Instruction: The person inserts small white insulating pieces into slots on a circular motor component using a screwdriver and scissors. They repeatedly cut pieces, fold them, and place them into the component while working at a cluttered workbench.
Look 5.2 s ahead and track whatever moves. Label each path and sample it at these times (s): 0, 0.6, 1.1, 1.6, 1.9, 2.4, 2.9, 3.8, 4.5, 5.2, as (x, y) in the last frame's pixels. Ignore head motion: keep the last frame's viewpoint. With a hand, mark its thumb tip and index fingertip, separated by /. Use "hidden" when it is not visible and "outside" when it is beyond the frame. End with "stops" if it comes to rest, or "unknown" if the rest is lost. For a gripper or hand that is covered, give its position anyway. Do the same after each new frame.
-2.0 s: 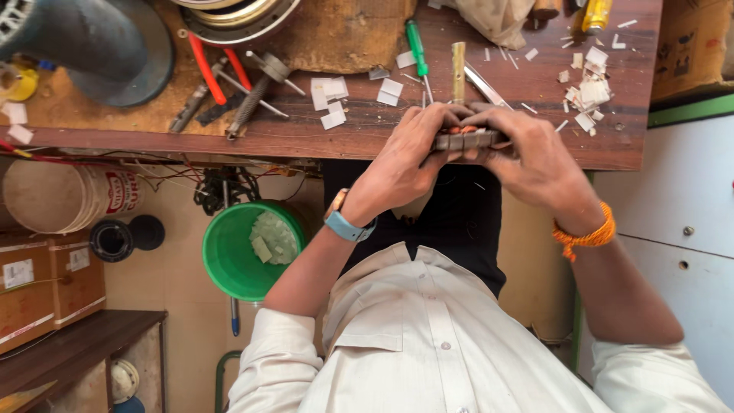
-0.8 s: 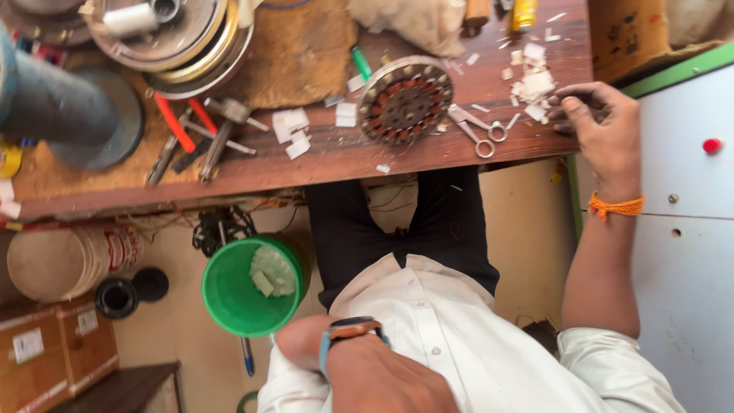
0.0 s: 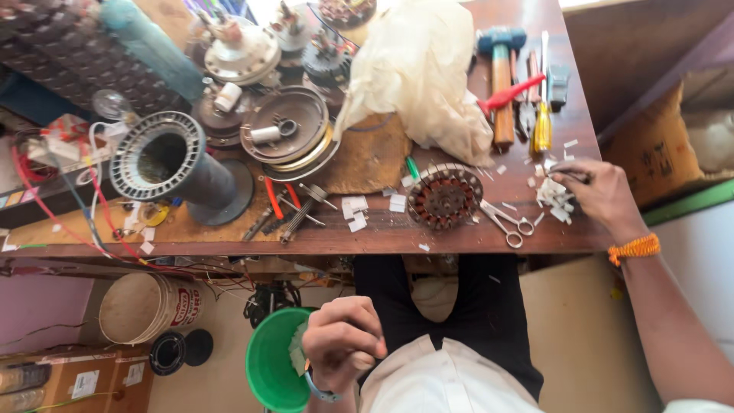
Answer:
steel scissors: (494, 215) (494, 215) (494, 215) (494, 215) (494, 215) (494, 215) (494, 215) (514, 233) (500, 290) (497, 282)
small white insulating paper piece: hidden (613, 168) (611, 202) (610, 232) (572, 245) (517, 281) (455, 296) (428, 279) (489, 250) (481, 248)
left hand: (371, 367)/(379, 347) outside outside/(381, 411) unknown
right hand: (553, 177)/(555, 165) (617, 168)/(613, 162) (639, 184)/(638, 172) (614, 237)/(621, 233) (577, 249)/(579, 251) (519, 281)/(527, 281) (512, 246)/(517, 242) (526, 267)/(543, 228) (495, 352)/(474, 308) (500, 342)/(483, 315)

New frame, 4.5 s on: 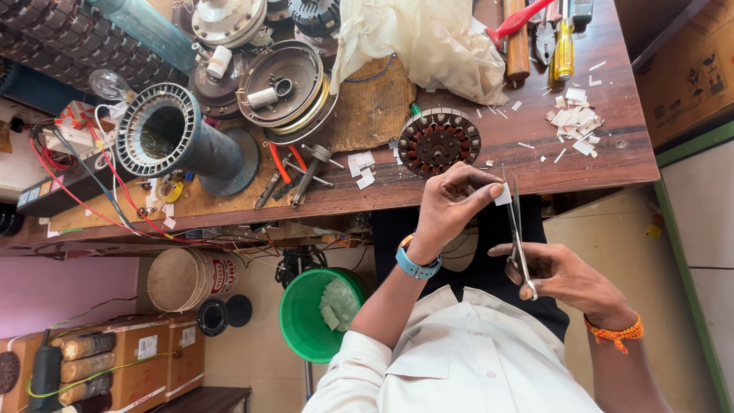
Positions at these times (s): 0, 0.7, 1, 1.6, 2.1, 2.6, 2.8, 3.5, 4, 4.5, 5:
steel scissors: (517, 235) (514, 226) (519, 229) (548, 198) (529, 207) (521, 188) (493, 226) (482, 226) (482, 222) (490, 227) (559, 187)
small white insulating paper piece: (502, 194) (495, 192) (489, 186) (487, 234) (495, 234) (477, 212) (464, 200) (464, 192) (466, 188) (465, 189) (457, 181)
left hand: (499, 190)/(499, 183) (492, 187)/(493, 186) (484, 178)/(488, 177) (486, 237)/(486, 222) (496, 235)/(494, 226) (471, 212)/(471, 201) (459, 197)/(461, 191) (459, 186)/(461, 184) (460, 183)/(463, 180) (459, 182)/(462, 181) (450, 185)/(449, 178)
right hand: (514, 297)/(492, 256) (519, 287)/(502, 262) (526, 285)/(517, 272) (501, 237)/(500, 222) (496, 237)/(499, 217) (494, 232)/(492, 213) (495, 282)/(482, 254) (489, 285)/(480, 265) (489, 282)/(482, 261) (501, 279)/(497, 268) (521, 245)/(510, 217)

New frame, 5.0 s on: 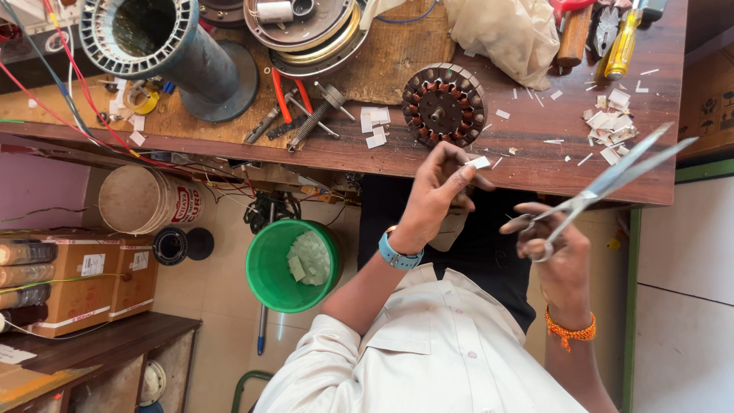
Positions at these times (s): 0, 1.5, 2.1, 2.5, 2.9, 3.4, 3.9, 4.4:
steel scissors: (589, 195) (556, 145) (528, 118) stops
small white insulating paper piece: (478, 163) (457, 205) (448, 208) (467, 224) (467, 217) (456, 201) (470, 208) (459, 205)
left hand: (470, 166)/(470, 158) (449, 203)/(453, 198) (443, 211)/(437, 210) (463, 221)/(464, 217) (462, 213)/(463, 213) (455, 201)/(451, 194) (469, 208)/(467, 199) (455, 205)/(455, 198)
right hand: (527, 244)/(519, 212) (558, 180)/(575, 149) (453, 217)/(448, 196) (473, 229)/(475, 218) (473, 225)/(476, 212) (458, 196)/(456, 189) (473, 201)/(476, 191) (462, 208)/(466, 196)

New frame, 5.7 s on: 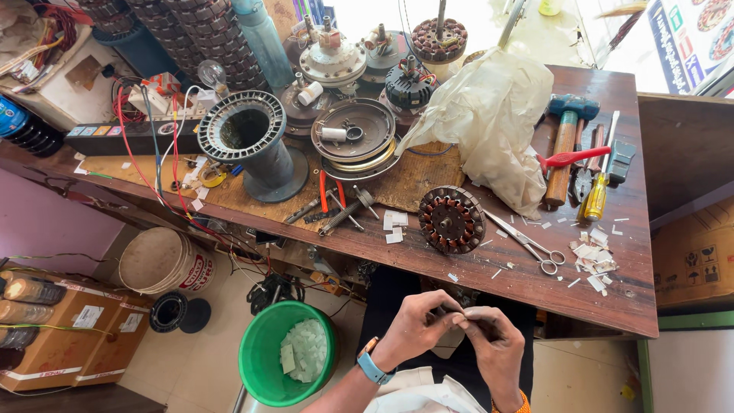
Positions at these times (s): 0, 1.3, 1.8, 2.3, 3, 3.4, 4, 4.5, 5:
round motor stator with copper windings and shaft: (452, 220) (452, 220) (452, 221) (479, 256) (495, 256) (496, 258) (503, 248) stops
small white insulating paper piece: (463, 318) (490, 332) (515, 346) (525, 338) (493, 273) (489, 276) (521, 240) (504, 247) (503, 245)
left hand: (461, 318)/(458, 311) (455, 293)/(459, 271) (451, 220)/(439, 180) (475, 264)/(480, 216) (486, 266)/(494, 234) (484, 264)/(493, 241) (500, 248)/(495, 225) (498, 250)/(499, 228) (506, 259)/(501, 229)
right hand: (463, 322)/(467, 314) (495, 334)/(494, 334) (519, 348)/(521, 345) (531, 340)/(535, 336) (498, 271)/(501, 274) (493, 270)/(501, 276) (527, 241)/(532, 242) (523, 253)/(512, 244) (512, 250)/(513, 240)

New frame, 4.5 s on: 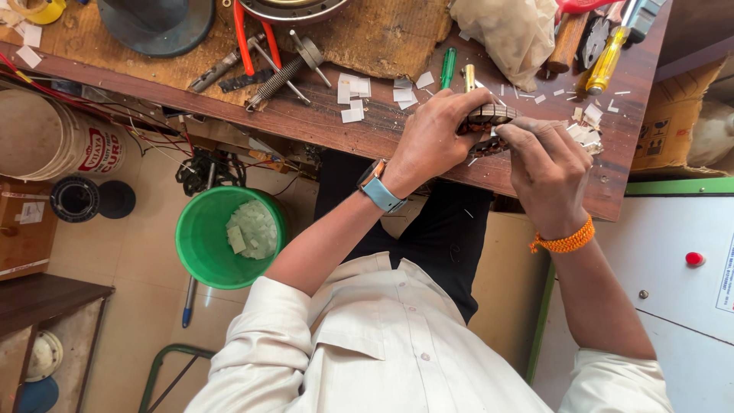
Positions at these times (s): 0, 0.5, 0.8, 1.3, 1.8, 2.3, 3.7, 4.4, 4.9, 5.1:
round motor stator with copper windings and shaft: (486, 126) (485, 127) (477, 130) (489, 142) (503, 139) (502, 139) (482, 165) (465, 170) stops
small white insulating paper piece: (494, 131) (495, 128) (489, 132) (495, 147) hidden hidden hidden hidden hidden hidden
left hand: (484, 133)/(490, 104) (492, 144)/(492, 104) (481, 137)/(491, 109) (472, 157)/(490, 127) (489, 153)/(496, 130) (489, 152)/(501, 128) (476, 175)/(475, 150) (451, 194)/(470, 156) (446, 192)/(478, 160) (448, 194)/(471, 162)
right hand: (515, 138)/(507, 127) (504, 134)/(509, 122) (498, 134)/(506, 126) (503, 155)/(505, 149) (522, 163)/(509, 151) (515, 160)/(500, 148) (481, 174)/(496, 149) (471, 186)/(500, 138) (479, 189)/(485, 158) (476, 190)/(481, 162)

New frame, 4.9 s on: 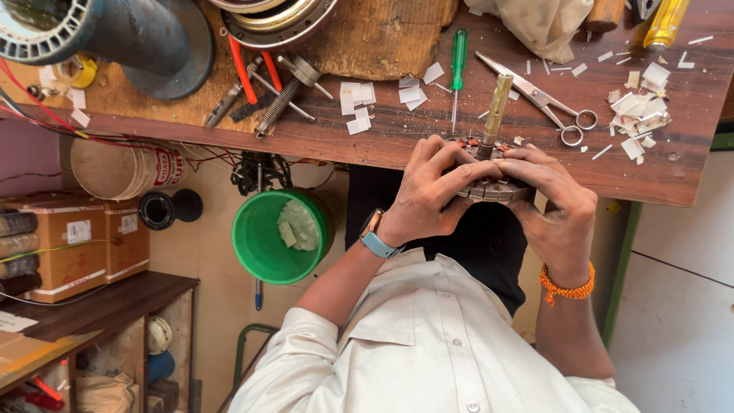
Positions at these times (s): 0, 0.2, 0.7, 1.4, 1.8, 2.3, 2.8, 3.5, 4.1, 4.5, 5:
round motor stator with copper windings and shaft: (485, 173) (483, 174) (484, 175) (485, 152) (478, 148) (468, 119) (496, 124) (504, 70) (468, 76) (458, 98) (471, 104)
green-handled screwdriver: (456, 79) (456, 79) (456, 79) (456, 79) (456, 79) (479, 24) (554, 158) (514, 132) (569, 204) (595, 226) (511, 227)
left hand: (466, 196)/(496, 163) (470, 197)/(488, 165) (481, 190)/(472, 163) (470, 163)/(465, 125) (456, 157)/(459, 127) (448, 135)/(437, 91) (478, 114)/(504, 64) (498, 94)/(501, 38) (464, 98)/(467, 56) (446, 120)/(455, 83) (467, 123)/(483, 85)
right hand: (503, 190)/(504, 160) (499, 193)/(500, 164) (500, 188)/(501, 168) (504, 161)/(510, 139) (483, 44)/(482, 33) (470, 26)/outside (515, 152)/(528, 124) (490, 117)/(500, 78) (550, 190)/(571, 157) (604, 221)/(588, 206) (495, 229)/(501, 199)

